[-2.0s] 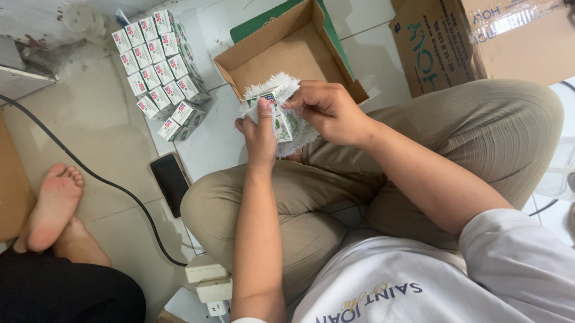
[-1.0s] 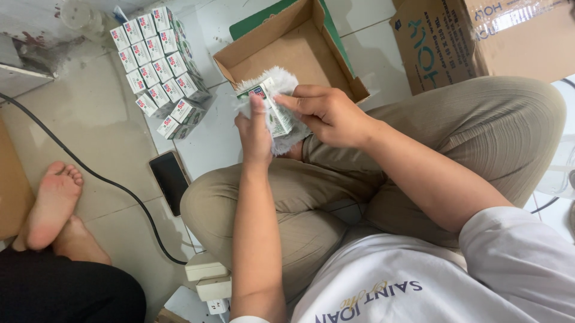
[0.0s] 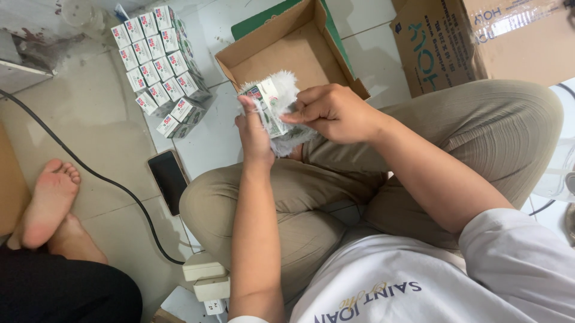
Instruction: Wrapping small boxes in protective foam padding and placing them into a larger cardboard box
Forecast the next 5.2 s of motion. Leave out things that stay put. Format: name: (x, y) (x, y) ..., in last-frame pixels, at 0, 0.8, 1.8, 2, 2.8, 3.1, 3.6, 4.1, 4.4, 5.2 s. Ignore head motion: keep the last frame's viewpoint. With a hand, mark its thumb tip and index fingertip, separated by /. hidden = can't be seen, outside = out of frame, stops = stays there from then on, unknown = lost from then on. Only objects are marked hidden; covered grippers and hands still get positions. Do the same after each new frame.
small white and green carton: (267, 107) (263, 105) (270, 120) (266, 113) (261, 110) (262, 106) (266, 112) (259, 107) (252, 103) (261, 99)
left hand: (241, 100)/(272, 101) (240, 99)/(264, 101) (238, 103)/(261, 92) (235, 100)/(244, 109) (232, 98)/(264, 90) (244, 93)/(265, 99) (253, 92)/(260, 101) (231, 95)/(247, 102) (218, 100)/(243, 83) (236, 107)/(252, 93)
right hand: (299, 117)/(284, 120) (299, 127)/(281, 129) (294, 117)/(269, 106) (298, 125)/(274, 122) (304, 136)/(280, 141) (304, 138)/(278, 136) (303, 125)/(279, 128) (311, 129)/(280, 137) (316, 115)/(285, 116) (306, 106)/(284, 77)

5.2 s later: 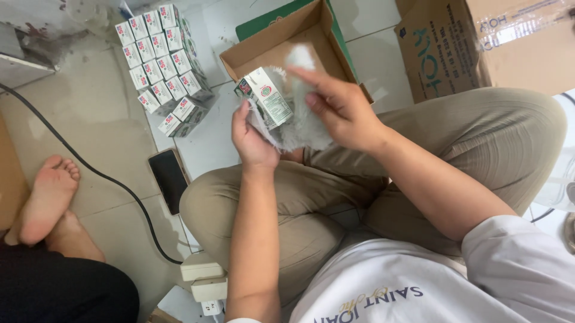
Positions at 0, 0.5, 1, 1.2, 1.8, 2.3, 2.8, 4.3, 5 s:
small white and green carton: (265, 97) (264, 90) (252, 87) (263, 87) (267, 93) (266, 82) (265, 85) (257, 100) (282, 109)
fluffy white padding cloth: (292, 108) (291, 93) (282, 94) (283, 99) (279, 100) (284, 93) (290, 90) (297, 85) (298, 77)
left hand: (239, 104)/(256, 91) (277, 111)/(275, 112) (243, 91)/(251, 88) (253, 86)/(270, 87) (244, 90)/(250, 88) (291, 109)/(272, 91) (276, 110)/(262, 85) (261, 98)/(259, 105) (278, 122)/(270, 94)
right hand: (312, 105)/(291, 75) (296, 124)/(288, 75) (299, 122)/(282, 102) (296, 121)/(280, 92) (298, 125)/(290, 87) (305, 114)/(293, 79) (297, 122)/(291, 94) (287, 143)/(287, 90) (314, 109)/(310, 109)

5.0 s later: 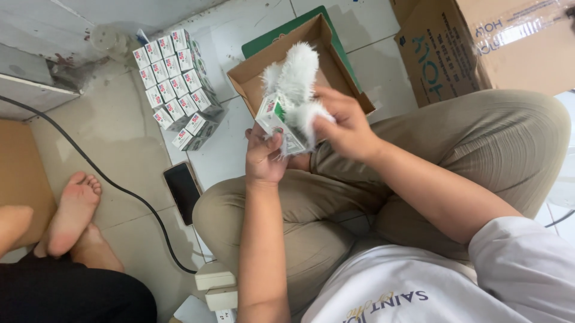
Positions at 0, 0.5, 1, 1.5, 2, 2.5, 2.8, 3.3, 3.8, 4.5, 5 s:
small white and green carton: (282, 124) (298, 133) (299, 131) (296, 119) (286, 114) (296, 111) (301, 109) (320, 115) (298, 114) (284, 133) (282, 140)
fluffy white padding cloth: (296, 94) (301, 113) (300, 100) (302, 92) (307, 95) (290, 96) (290, 97) (313, 98) (302, 101) (287, 123) (285, 123)
left hand: (279, 137)/(271, 111) (280, 127)/(278, 114) (294, 129)/(289, 105) (283, 115)/(288, 103) (279, 116)/(283, 106) (280, 117)/(289, 110) (280, 121)/(292, 110) (321, 143)/(307, 100) (279, 135)/(279, 118) (256, 141)/(263, 113) (256, 145)/(265, 122)
right hand: (310, 124)/(307, 124) (299, 125)/(296, 89) (312, 111)/(299, 100) (312, 108)/(305, 87) (323, 100)/(313, 86) (305, 121)/(302, 81) (311, 119)/(306, 81) (321, 103)/(318, 73) (313, 111)/(305, 83) (311, 135)/(287, 98) (312, 136)/(288, 100)

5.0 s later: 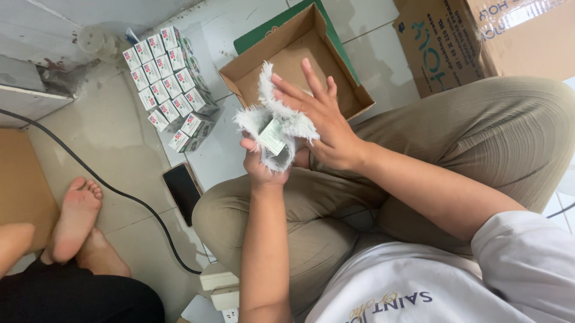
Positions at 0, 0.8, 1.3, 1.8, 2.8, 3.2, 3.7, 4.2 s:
small white and green carton: (273, 137) (267, 130) (263, 126) (270, 128) (267, 119) (262, 124) (274, 128) (264, 119)
fluffy white padding cloth: (275, 119) (270, 122) (268, 113) (268, 117) (262, 127) (266, 115) (269, 120) (261, 125)
left hand: (247, 144)/(254, 119) (242, 129)/(260, 102) (226, 132)/(237, 100) (238, 136)/(248, 104) (223, 137)/(254, 104) (216, 144)/(235, 107) (240, 140)/(254, 99) (218, 132)/(244, 107)
right hand: (304, 132)/(275, 96) (297, 174)/(261, 126) (303, 122)/(283, 92) (310, 121)/(285, 105) (296, 144)/(272, 140) (310, 113)/(294, 105) (304, 131)/(280, 115) (293, 144)/(278, 139)

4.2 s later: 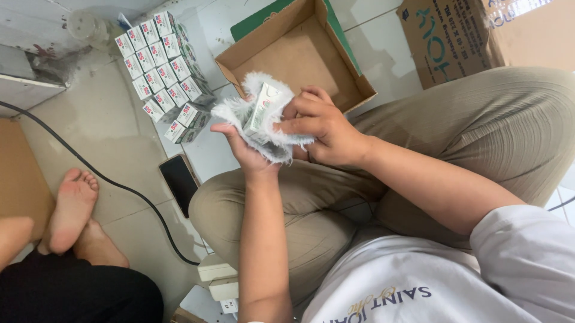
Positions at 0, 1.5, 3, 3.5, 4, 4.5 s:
small white and green carton: (264, 112) (257, 122) (261, 118) (263, 115) (265, 120) (267, 119)
left hand: (217, 125)/(244, 99) (207, 140)/(229, 97) (221, 140)/(248, 99) (219, 135)/(250, 98) (224, 144)/(240, 99) (229, 145)/(235, 94)
right hand: (293, 138)/(278, 133) (306, 116)/(280, 104) (284, 136)/(279, 121) (297, 139)/(271, 149) (306, 130)/(285, 130) (307, 120)/(281, 115)

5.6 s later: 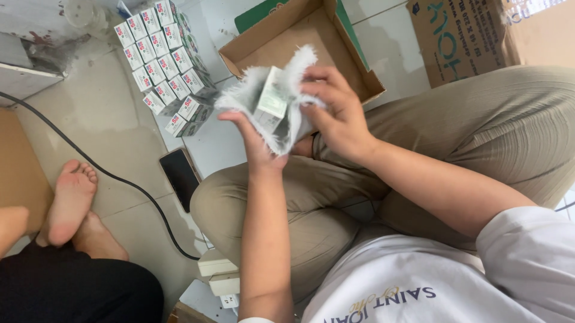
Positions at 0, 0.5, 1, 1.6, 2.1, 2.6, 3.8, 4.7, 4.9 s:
small white and green carton: (273, 94) (286, 118) (275, 112) (261, 104) (264, 99) hidden hidden hidden hidden
fluffy white padding cloth: (271, 100) (287, 91) (280, 109) (282, 94) (281, 100) (293, 98) (262, 88) (279, 109) (276, 108)
left hand: (222, 119)/(254, 79) (253, 122)/(262, 109) (231, 115)/(264, 91) (218, 124)/(241, 81) (222, 115)/(254, 84) (257, 129)/(283, 72) (279, 121)/(289, 94) (282, 116)/(286, 116) (269, 112)/(283, 116)
right hand: (307, 109)/(298, 93) (308, 118)/(278, 83) (298, 135)/(269, 121) (329, 79)/(322, 63) (302, 98)/(289, 73) (314, 84)/(299, 69) (294, 144)/(275, 119) (313, 127)/(278, 95) (310, 121)/(288, 91)

